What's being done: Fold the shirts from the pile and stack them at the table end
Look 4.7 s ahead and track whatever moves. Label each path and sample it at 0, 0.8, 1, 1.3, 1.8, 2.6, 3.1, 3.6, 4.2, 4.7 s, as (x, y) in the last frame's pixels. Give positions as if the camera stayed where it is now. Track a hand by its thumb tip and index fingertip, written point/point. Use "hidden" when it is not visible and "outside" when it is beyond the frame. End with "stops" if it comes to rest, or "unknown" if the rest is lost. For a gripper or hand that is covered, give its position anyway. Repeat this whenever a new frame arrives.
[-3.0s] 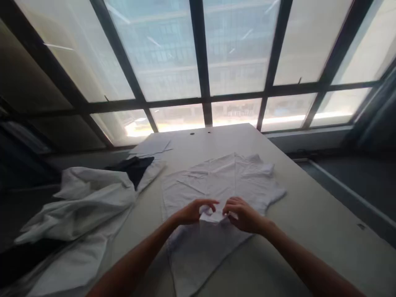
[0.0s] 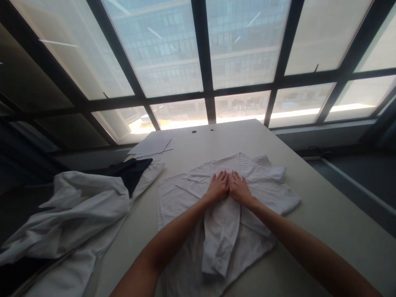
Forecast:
white long-sleeved shirt: (223, 208) (223, 209) (222, 209) (221, 209) (221, 210) (220, 210) (226, 216) (228, 216) stops
left hand: (230, 185)/(230, 175) (217, 228)/(222, 209) (219, 233)/(228, 221) (226, 256)/(238, 236) (225, 281)/(238, 245) (226, 256)/(237, 235) (220, 273)/(236, 262) (223, 232)/(229, 217) (224, 236)/(230, 218) (222, 236)/(228, 218)
right hand: (231, 184)/(228, 174) (231, 194)/(230, 183) (231, 194)/(230, 183) (231, 196)/(228, 185) (217, 212)/(215, 200) (226, 203)/(224, 190) (233, 216)/(233, 200) (234, 211)/(232, 196) (236, 210)/(234, 195) unknown

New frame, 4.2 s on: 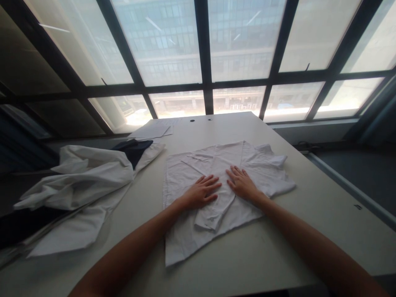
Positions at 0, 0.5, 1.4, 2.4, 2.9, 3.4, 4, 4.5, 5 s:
left hand: (217, 198)/(223, 185) (215, 198)/(221, 185) (215, 196)/(221, 186) (215, 195)/(221, 184) (210, 187)/(212, 176) (209, 187)/(212, 177) (209, 187)/(212, 176) (220, 210)/(230, 196) unknown

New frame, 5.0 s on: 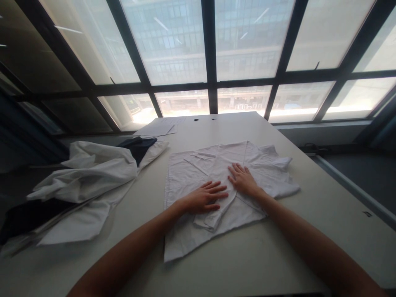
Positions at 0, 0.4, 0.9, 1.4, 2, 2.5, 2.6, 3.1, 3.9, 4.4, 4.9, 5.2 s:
right hand: (229, 177)/(229, 167) (233, 175)/(234, 166) (228, 178)/(226, 168) (238, 168)/(241, 161) (233, 173)/(233, 165) (234, 173)/(233, 165) unknown

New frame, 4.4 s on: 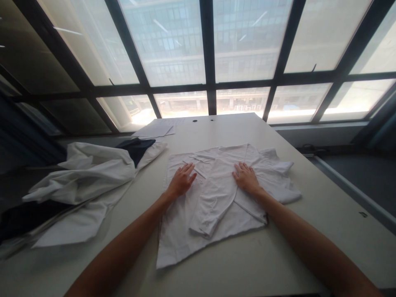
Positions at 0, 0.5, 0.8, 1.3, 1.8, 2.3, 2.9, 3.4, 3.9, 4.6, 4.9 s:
left hand: (196, 174)/(196, 166) (211, 194)/(216, 183) (211, 194)/(217, 183) unknown
right hand: (234, 172)/(235, 165) (254, 159)/(253, 151) (289, 161)/(297, 155) (285, 163)/(292, 158) (272, 164)/(268, 164) (248, 164)/(250, 156) (258, 161)/(255, 155) (276, 153)/(275, 149) (252, 161)/(252, 156) (254, 165)/(256, 159) (257, 161)/(258, 156)

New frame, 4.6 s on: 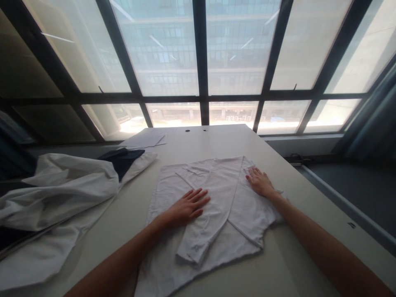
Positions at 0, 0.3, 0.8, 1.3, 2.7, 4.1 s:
right hand: (248, 176)/(249, 170) (250, 172)/(251, 167) (248, 174)/(248, 168) (255, 189)/(255, 180) (256, 188)/(255, 177) (260, 195)/(268, 186)

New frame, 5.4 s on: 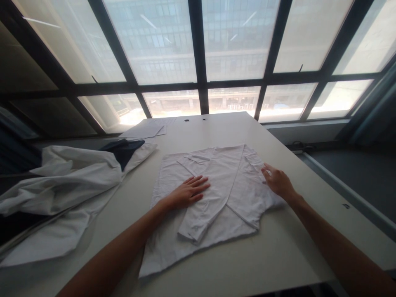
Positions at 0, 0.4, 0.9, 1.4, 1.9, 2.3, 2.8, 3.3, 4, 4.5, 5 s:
white long-sleeved shirt: (211, 194) (211, 194) (212, 194) (212, 193) (211, 193) (211, 192) (213, 188) (216, 177) stops
right hand: (262, 169)/(262, 164) (255, 180)/(253, 170) (255, 176)/(252, 167) (256, 176)/(252, 168) (267, 169)/(262, 166) (262, 171)/(257, 165) (253, 177)/(252, 168) (253, 171)/(252, 163) (262, 178)/(255, 173) (284, 195)/(276, 191) (283, 180)/(280, 179)

